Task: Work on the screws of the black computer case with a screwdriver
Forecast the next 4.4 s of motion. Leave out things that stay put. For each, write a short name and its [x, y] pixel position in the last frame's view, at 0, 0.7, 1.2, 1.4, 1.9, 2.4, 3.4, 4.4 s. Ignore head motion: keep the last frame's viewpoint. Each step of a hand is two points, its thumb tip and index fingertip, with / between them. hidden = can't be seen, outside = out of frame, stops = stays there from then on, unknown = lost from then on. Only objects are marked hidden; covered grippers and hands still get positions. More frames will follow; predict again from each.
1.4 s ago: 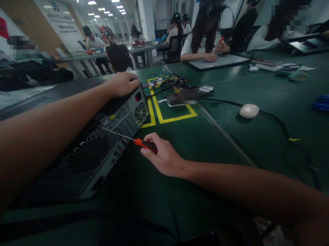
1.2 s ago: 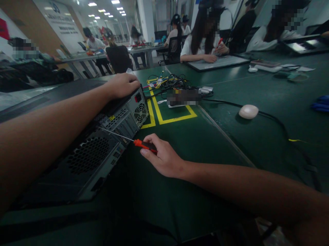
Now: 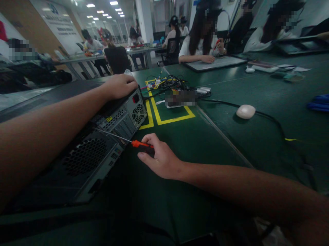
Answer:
right hand: [138, 154]/[142, 145] [139, 152]/[142, 148] [141, 146]/[139, 150] [137, 155]/[141, 146] [139, 152]/[143, 148] [139, 152]/[142, 148] [139, 147]/[138, 148] [139, 152]/[142, 147]

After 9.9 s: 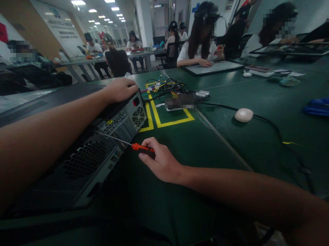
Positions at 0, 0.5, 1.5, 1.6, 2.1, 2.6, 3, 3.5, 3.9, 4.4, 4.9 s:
right hand: [139, 155]/[142, 151] [140, 155]/[142, 150] [141, 147]/[138, 150] [139, 151]/[139, 146] [140, 155]/[142, 149] [140, 153]/[142, 150] [140, 152]/[140, 151] [141, 149]/[138, 152] [140, 157]/[141, 149] [140, 155]/[141, 149] [139, 154]/[141, 150]

